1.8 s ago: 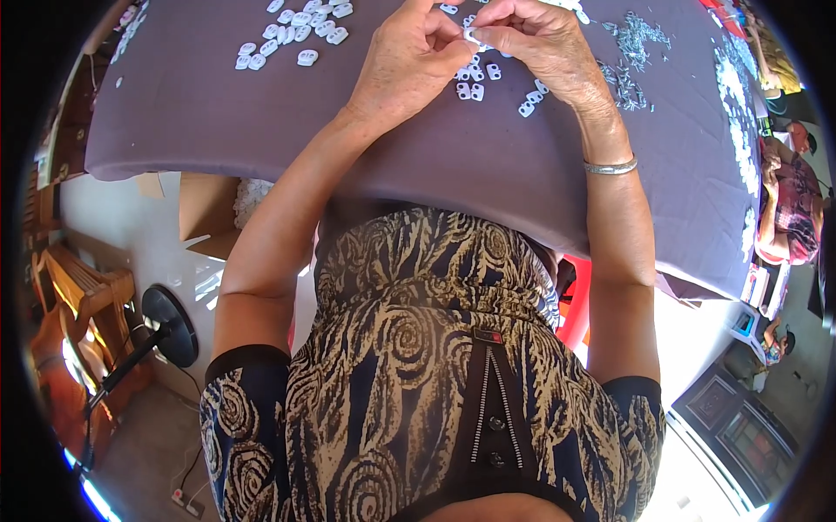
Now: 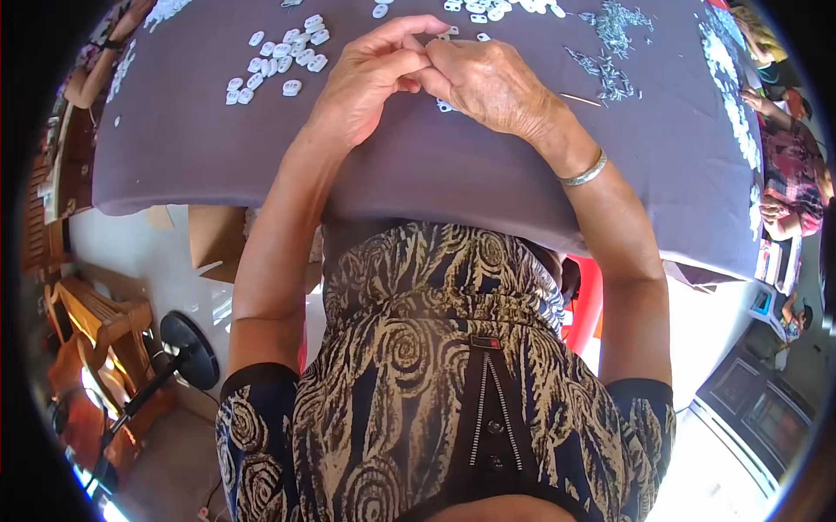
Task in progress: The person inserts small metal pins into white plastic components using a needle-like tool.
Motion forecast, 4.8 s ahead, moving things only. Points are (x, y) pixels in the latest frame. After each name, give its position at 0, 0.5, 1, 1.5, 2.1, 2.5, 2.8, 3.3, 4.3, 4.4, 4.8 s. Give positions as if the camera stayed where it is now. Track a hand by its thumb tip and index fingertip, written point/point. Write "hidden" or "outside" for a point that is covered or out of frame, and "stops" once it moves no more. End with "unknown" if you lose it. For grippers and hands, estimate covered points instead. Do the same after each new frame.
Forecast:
white two-hole plastic base: hidden hidden hidden (489, 26) (443, 46) (440, 42) (441, 43) (432, 45) (432, 45) (430, 45) (432, 52)
left hand: (427, 54)/(443, 30) (373, 34)/(387, 31) (348, 12)/(346, 6) (472, 52)/(453, 74) (447, 53)/(441, 22) (441, 50)/(434, 15) (440, 52)/(435, 18) (429, 47)/(423, 19) (430, 50)/(425, 21) (430, 50)/(423, 21) (435, 56)/(429, 27)
right hand: (420, 78)/(446, 64) outside (489, 13)/(490, 7) (493, 23)/(499, 21) (453, 40)/(448, 37) (452, 43)/(445, 41) (453, 45)/(446, 45) (525, 4)/outside (490, 24)/(495, 14) (491, 30)/(499, 23) (517, 20)/(517, 14)

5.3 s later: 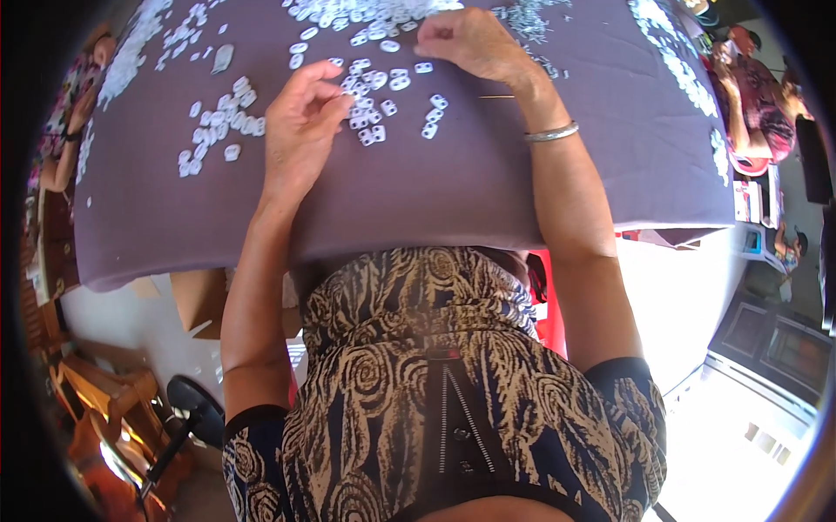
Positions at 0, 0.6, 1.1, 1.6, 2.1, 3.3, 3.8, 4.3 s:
white two-hole plastic base: (350, 95) (354, 89) (375, 82) (379, 83) (384, 85) (371, 85) (359, 78) (361, 78)
left hand: (351, 97)/(343, 71) (350, 91)/(345, 67) (372, 88)/(366, 60) (375, 89)/(368, 62) (378, 89)/(371, 60) (377, 90)/(361, 66) (356, 83)/(340, 60) (359, 83)/(343, 61)
right hand: (429, 47)/(432, 36) (521, 44)/(522, 39) (463, 34)/(460, 38) (381, 63)/(379, 65) (378, 67)/(377, 71) (371, 74)/(377, 78) (432, 22)/(430, 23) (405, 38)/(393, 31)

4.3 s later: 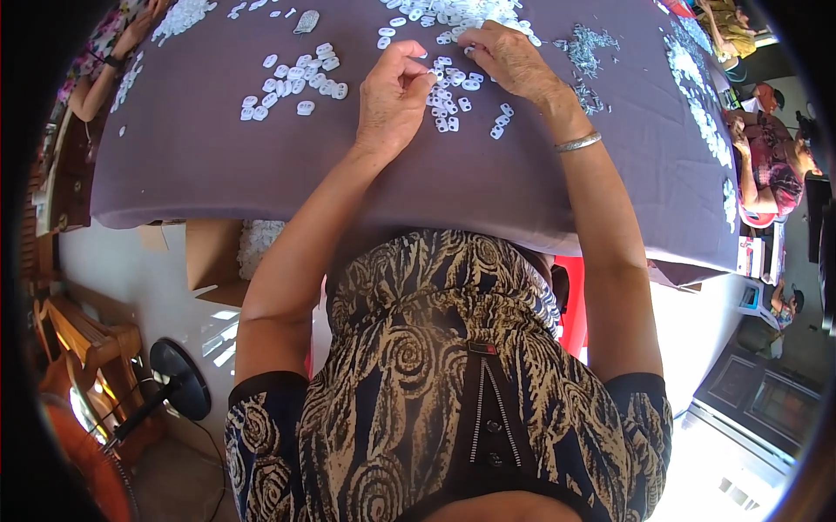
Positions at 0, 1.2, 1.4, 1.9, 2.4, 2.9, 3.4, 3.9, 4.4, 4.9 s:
white two-hole plastic base: (435, 74) (452, 80) (453, 81) (454, 89) (456, 90) (452, 90) (455, 87) (452, 86) (448, 88) (444, 90)
white oval plastic cover: (469, 51) (512, 71) (477, 57) (457, 72) (456, 75) (450, 83) (455, 83) (452, 83) (449, 86) (446, 90)
left hand: (432, 78)/(422, 56) (447, 84)/(442, 64) (447, 85)/(441, 63) (449, 91)/(443, 63) (448, 93)/(445, 65) (444, 90)/(441, 62) (448, 90)/(447, 63) (448, 84)/(447, 63) (444, 87)/(453, 66) (429, 80)/(443, 62)
right hand: (475, 49)/(465, 41) (510, 69)/(515, 64) (481, 59)/(481, 56) (466, 64)/(457, 64) (464, 67)/(455, 67) (453, 79)/(448, 77) (449, 90)/(450, 83) (451, 101)/(456, 74) (437, 107)/(448, 88) (438, 97)/(450, 70)

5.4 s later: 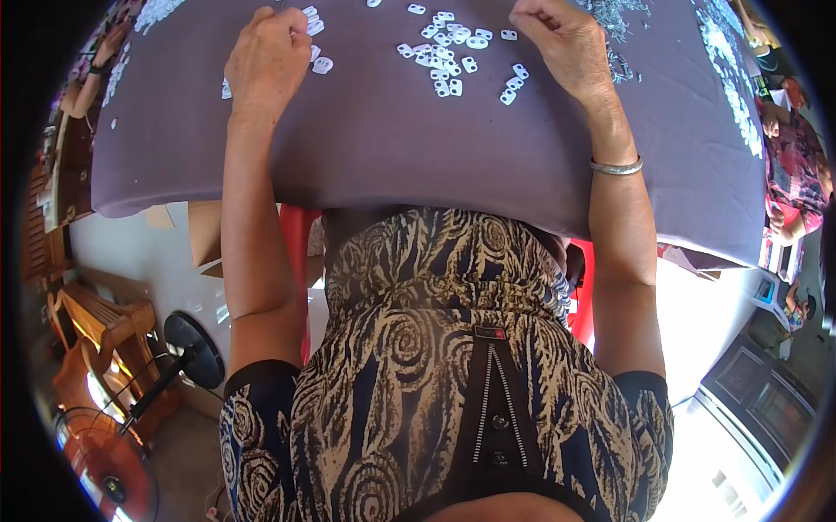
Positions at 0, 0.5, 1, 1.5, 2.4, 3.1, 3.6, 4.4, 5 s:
left hand: (301, 30)/(305, 28) (407, 26)/(405, 19) (403, 11)/(404, 27) (420, 16)/(418, 23) (444, 48)/(445, 13) (439, 42)/(444, 26) (433, 42)/(445, 20) (427, 50)/(435, 30) (431, 37)/(434, 15)
right hand: (517, 16)/(518, 12) (465, 43)/(471, 33) (490, 29)/(493, 20) (466, 48)/(461, 41) (461, 33)/(451, 27) (450, 40)/(456, 35) (450, 37)/(452, 33) (441, 52)/(443, 52) (603, 57)/(602, 58)

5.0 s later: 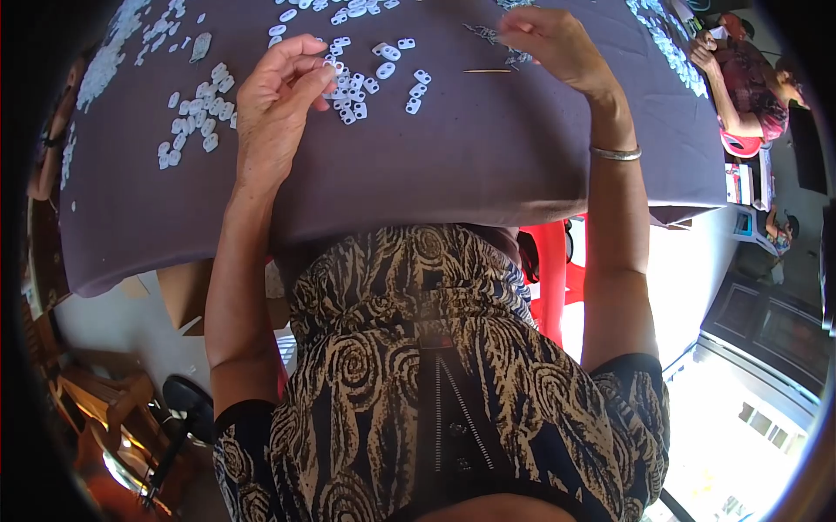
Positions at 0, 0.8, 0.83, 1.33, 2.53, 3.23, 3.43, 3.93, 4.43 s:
white two-hole plastic base: (333, 67) (360, 75) (359, 74) (353, 69) (347, 71) (343, 68) (332, 64) (316, 56) (347, 66)
small metal pin: hidden hidden hidden (368, 44) (339, 65) (340, 60) hidden hidden hidden
white oval plastic cover: (389, 52) (389, 52) (389, 52) (389, 52) (389, 52) (389, 52) (389, 52) (385, 52) (368, 40)
left hand: (325, 67)/(325, 45) (350, 77)/(344, 54) (351, 76)/(344, 53) (350, 72)/(338, 49) (340, 72)/(324, 49) (341, 71)/(325, 49) (330, 67)/(313, 44) (311, 61)/(292, 41) (343, 68)/(329, 45)
right hand: (505, 35)/(505, 37) (436, 20)/(442, 26) (425, 22)/(431, 28) (375, 30)/(369, 37) (348, 52)/(350, 55) (374, 13)/(366, 29) (410, 0)/(407, 8) (393, 48)/(391, 38) (379, 37)/(379, 38)

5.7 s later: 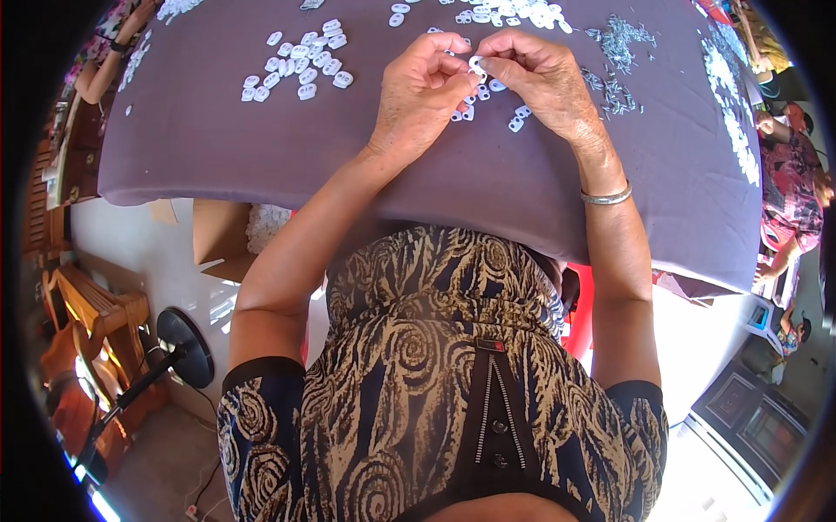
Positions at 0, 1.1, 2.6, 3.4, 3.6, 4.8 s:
left hand: (477, 78)/(471, 49) (469, 77)/(460, 52) (457, 64)/(467, 48) (427, 54)/(429, 45) (429, 61)/(431, 54) (451, 39)/(447, 60)
right hand: (487, 61)/(479, 53) (470, 87)/(475, 62) (462, 85)/(482, 69) (503, 82)/(504, 67) (518, 76)/(523, 70) (512, 95)/(525, 91)

